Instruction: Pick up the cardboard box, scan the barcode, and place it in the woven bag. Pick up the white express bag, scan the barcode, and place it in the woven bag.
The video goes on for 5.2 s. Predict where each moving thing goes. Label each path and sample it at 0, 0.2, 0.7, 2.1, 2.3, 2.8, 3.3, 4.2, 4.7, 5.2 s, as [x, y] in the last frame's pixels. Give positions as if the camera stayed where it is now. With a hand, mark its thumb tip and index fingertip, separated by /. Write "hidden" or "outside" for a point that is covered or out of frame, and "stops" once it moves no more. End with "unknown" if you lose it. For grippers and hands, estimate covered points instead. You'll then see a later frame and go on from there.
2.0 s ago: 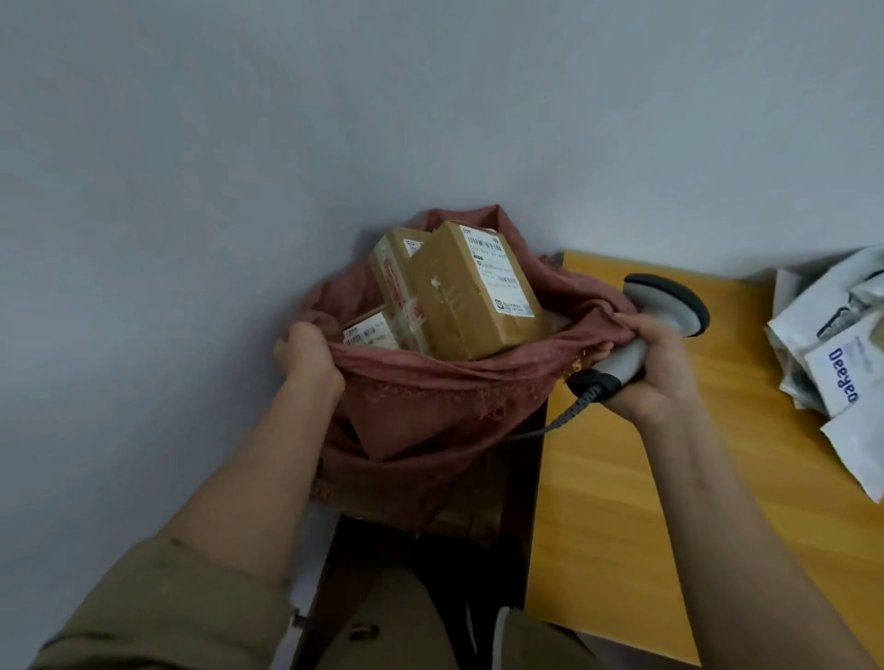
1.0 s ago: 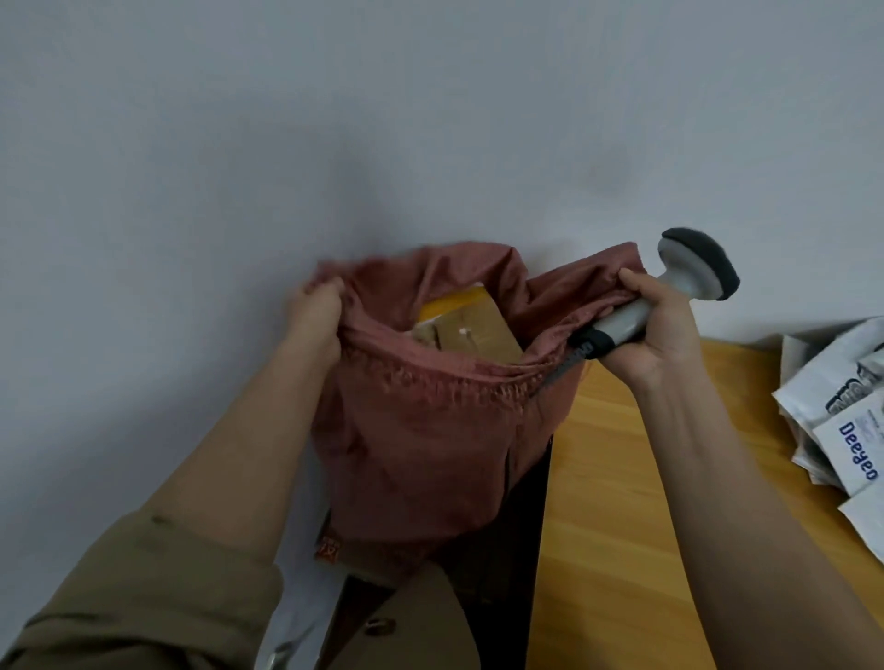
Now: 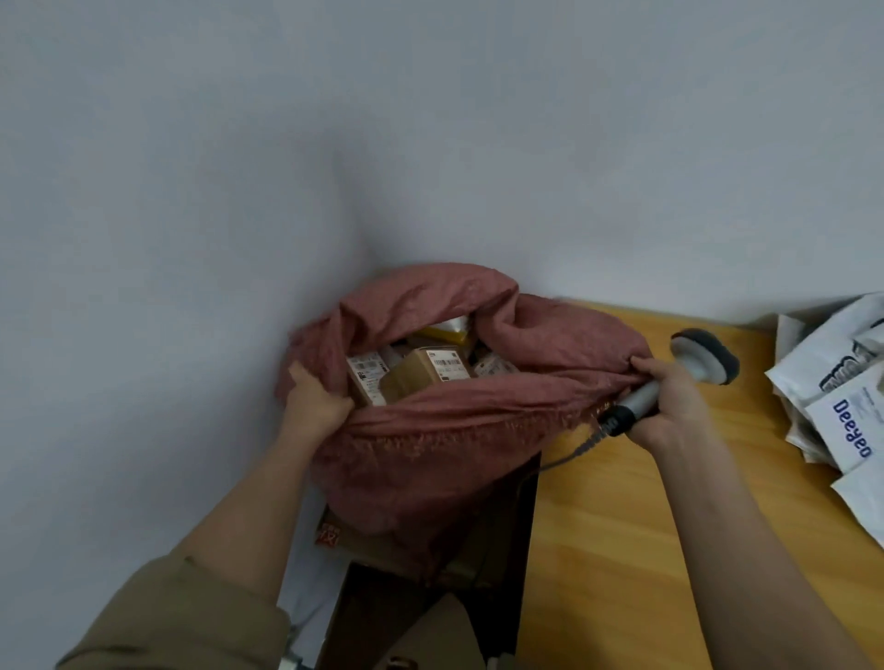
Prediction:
red woven bag: [449, 407] [449, 415] [447, 415] [385, 395] stops
gray barcode scanner: [673, 380] [667, 415] [665, 425] outside outside outside outside outside outside outside
small white mailer with yellow mark: hidden hidden hidden [874, 493] [874, 493] [874, 493] [875, 489] [742, 526] [705, 498] [707, 498]
left hand: [353, 398]/[301, 368] [362, 394]/[333, 336] [386, 501]/[381, 505] [802, 647]/[786, 660] outside outside [855, 484]/[859, 494] [766, 584]/[720, 524] [716, 558]/[666, 524] [728, 565]/[658, 527]
right hand: [615, 361]/[617, 362] [618, 412]/[628, 411] [619, 424]/[630, 422] outside outside outside outside outside outside outside

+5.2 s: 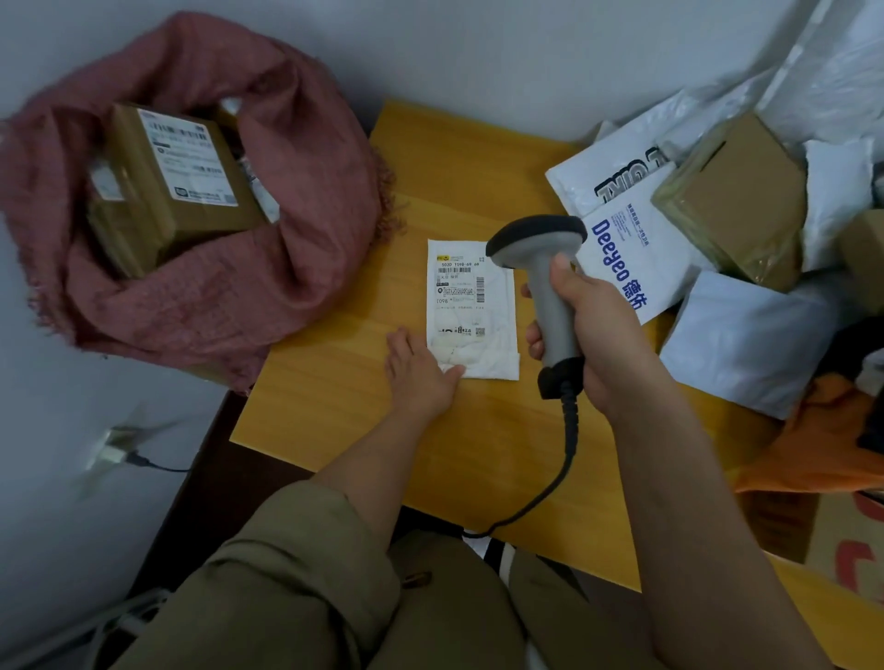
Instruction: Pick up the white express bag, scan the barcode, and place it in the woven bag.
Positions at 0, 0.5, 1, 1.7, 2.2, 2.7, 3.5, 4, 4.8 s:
gray barcode scanner: [548, 294] [548, 273] [555, 271] [542, 252] [489, 241] [572, 263] [713, 332] [617, 312] [564, 325]
small white mailer with yellow mark: [472, 308] [473, 308] [474, 308] [447, 233] [153, 166] [212, 184] stops
white Deeyeo mailer: [635, 253] [635, 253] [635, 253] [635, 253] [635, 253] [635, 253] [601, 257] [476, 324] [475, 351]
left hand: [460, 361]/[409, 328] [459, 359]/[427, 351] [460, 360]/[429, 353] [400, 297]/[403, 298] [169, 236]/[163, 224] [318, 217]/[292, 182] [555, 262]/[536, 257] [394, 336]/[425, 328] [414, 333]/[422, 314]
right hand: [550, 250]/[525, 280] [550, 228]/[525, 263] [557, 218]/[532, 254] [544, 198]/[514, 233] [456, 205]/[456, 229] [548, 226]/[540, 246] [692, 299]/[679, 310] [591, 282]/[585, 292] [555, 281]/[538, 312]

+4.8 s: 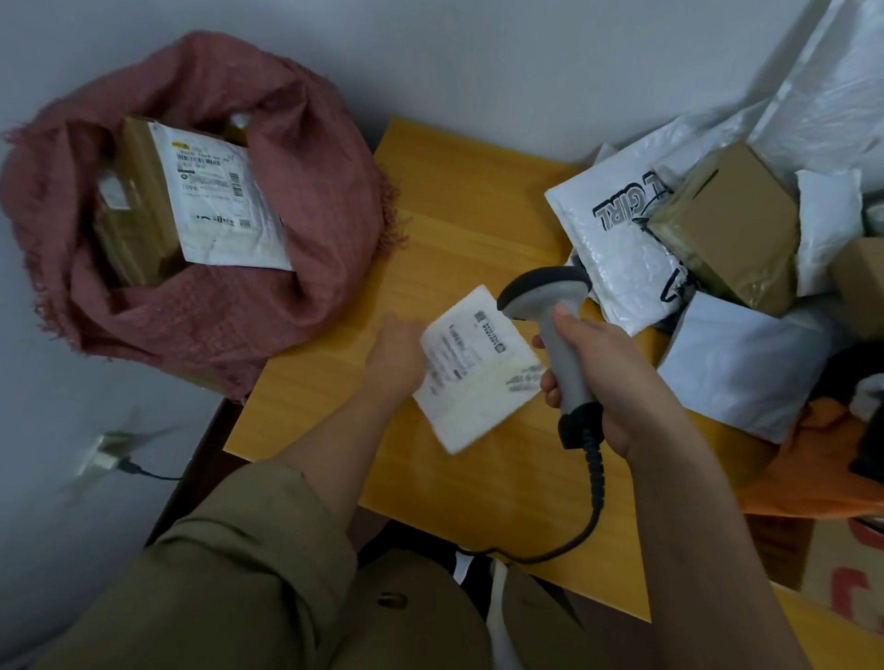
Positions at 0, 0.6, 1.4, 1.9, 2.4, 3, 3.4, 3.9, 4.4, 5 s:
gray barcode scanner: [559, 345] [558, 347] [534, 358] [505, 340] [502, 330] [528, 317] [537, 301] [491, 275] [497, 288] [712, 340]
white Deeyeo mailer: [472, 367] [429, 372] [428, 367] [410, 375] [411, 374] [424, 343] [434, 330] [319, 245] [211, 197] [208, 194]
left hand: [412, 347]/[421, 329] [450, 421]/[466, 342] [450, 417]/[450, 334] [427, 410]/[327, 356] [423, 407]/[327, 373] [435, 377]/[380, 351] [441, 366]/[382, 331] [322, 281]/[279, 266] [247, 242]/[207, 243] [569, 299]/[566, 303]
right hand: [551, 301]/[534, 331] [553, 303]/[533, 339] [521, 318]/[511, 347] [488, 296]/[480, 329] [482, 282]/[474, 325] [517, 266]/[498, 311] [527, 251]/[504, 290] [469, 233]/[458, 263] [473, 244]/[467, 269] [693, 300]/[674, 320]

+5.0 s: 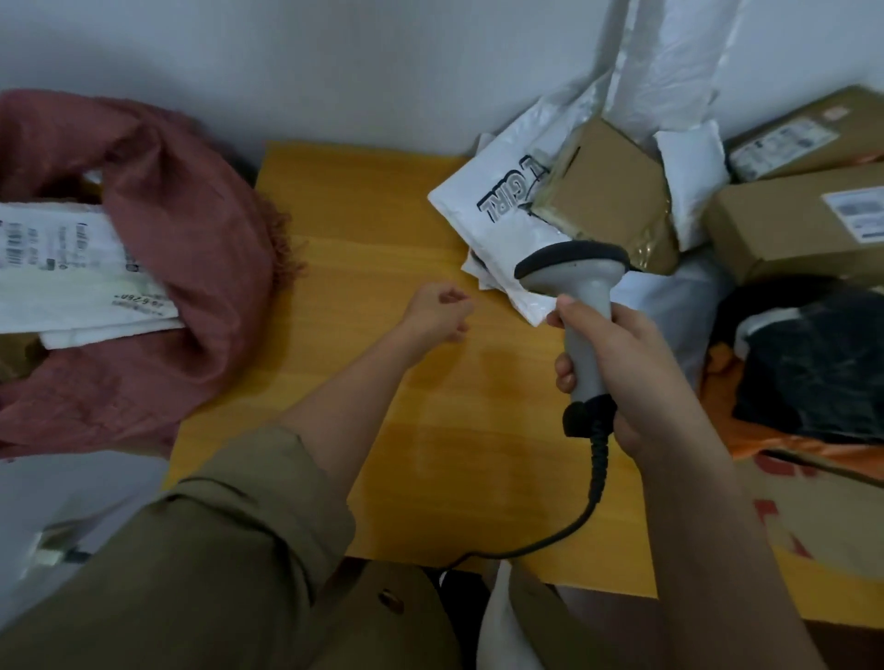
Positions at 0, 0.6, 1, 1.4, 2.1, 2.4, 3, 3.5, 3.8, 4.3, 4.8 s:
gray barcode scanner: [580, 327] [642, 344] [527, 334] [475, 283] [445, 351] [435, 366] [441, 365] [468, 376] [435, 374] [442, 357] [442, 349]
large white COOL GIRL mailer: [508, 204] [502, 226] [396, 224] [326, 248] [369, 365] [370, 366] [361, 394] [425, 440] [435, 452] [450, 457] [357, 362]
left hand: [470, 299]/[470, 302] [467, 263]/[467, 261] [324, 258]/[331, 251] [243, 287]/[245, 283] [329, 415]/[296, 374] [349, 429]/[316, 362] [362, 446]/[332, 420] [346, 406]/[339, 405] [387, 415]/[347, 388] [405, 422]/[363, 398] [311, 380]/[306, 372]
right hand: [553, 293]/[546, 312] [621, 309]/[608, 329] [498, 304]/[494, 315] [444, 262]/[444, 275] [412, 325]/[419, 343] [399, 332]/[413, 363] [405, 329]/[415, 358] [437, 340]/[444, 367] [403, 339]/[412, 370] [411, 327]/[416, 356] [410, 320]/[412, 342]

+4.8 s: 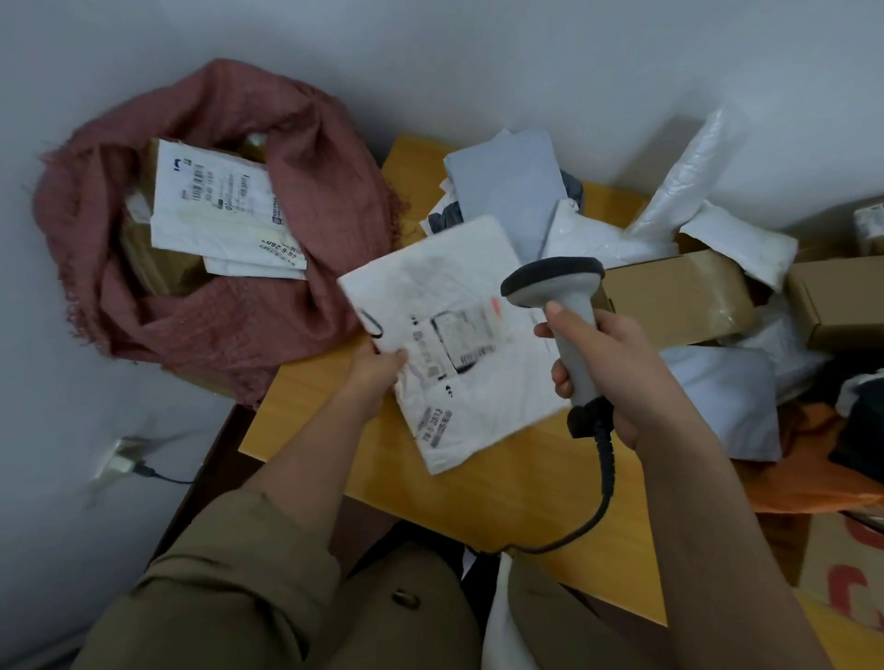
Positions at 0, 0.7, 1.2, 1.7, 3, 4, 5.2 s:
gray barcode scanner: [568, 334] [556, 346] [562, 344] [535, 334] [560, 326] [487, 277] [649, 329]
large white COOL GIRL mailer: [453, 341] [464, 351] [468, 349] [457, 345] [467, 358] [186, 214] [176, 176]
left hand: [405, 350]/[399, 343] [472, 379]/[471, 329] [476, 381]/[460, 307] [455, 363]/[393, 312] [419, 354]/[400, 368] [225, 295]/[197, 297] [499, 258]/[492, 250]
right hand: [547, 301]/[537, 324] [542, 309]/[531, 335] [546, 308]/[535, 334] [530, 293]/[515, 323] [551, 277]/[541, 315] [460, 219]/[452, 265] [635, 286]/[625, 309]

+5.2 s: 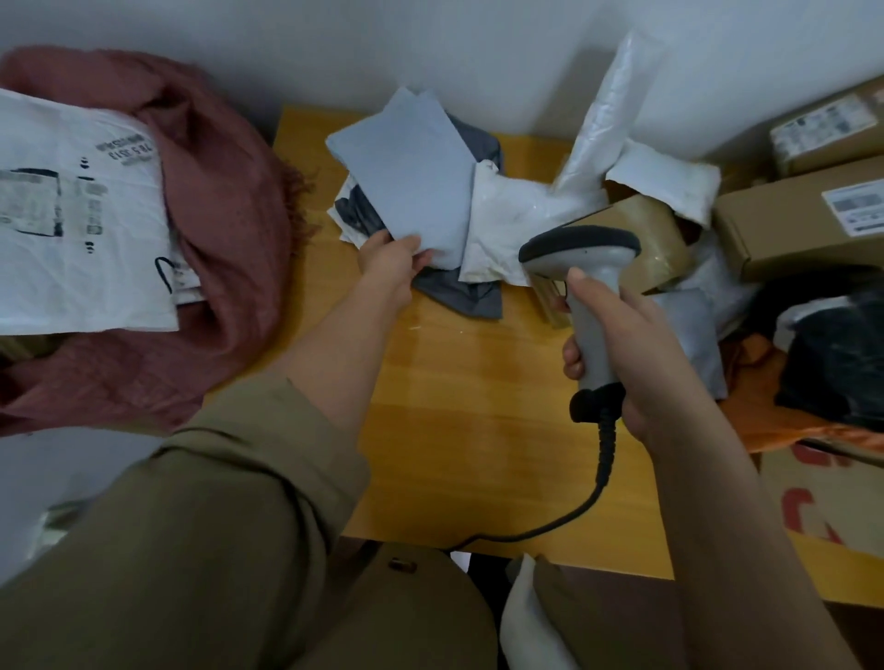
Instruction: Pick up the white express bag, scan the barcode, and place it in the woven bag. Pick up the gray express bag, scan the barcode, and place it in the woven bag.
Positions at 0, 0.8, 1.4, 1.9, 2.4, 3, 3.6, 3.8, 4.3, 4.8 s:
gray barcode scanner: [588, 311] [522, 341] [510, 377] [504, 380] [495, 382] [467, 372] [479, 360] [482, 357] [480, 339] [418, 329]
light gray mailer: [410, 177] [389, 400] [375, 391] [335, 431] [352, 434] [370, 434] [385, 410] [387, 410] [376, 404] outside
left hand: [422, 240]/[414, 231] [358, 375]/[352, 336] [397, 387]/[339, 359] [383, 389]/[339, 362] [384, 392]/[328, 355] [373, 413]/[334, 399] [380, 399]/[369, 389] [382, 395]/[372, 386] [366, 373]/[363, 368] [7, 247]/outside
right hand: [567, 266]/[560, 290] [496, 300]/[496, 327] [487, 328]/[483, 365] [479, 333]/[479, 372] [471, 338]/[466, 374] [450, 323]/[441, 368] [460, 310]/[449, 358] [463, 302]/[451, 352] [464, 280]/[445, 329] [374, 292]/[385, 330]

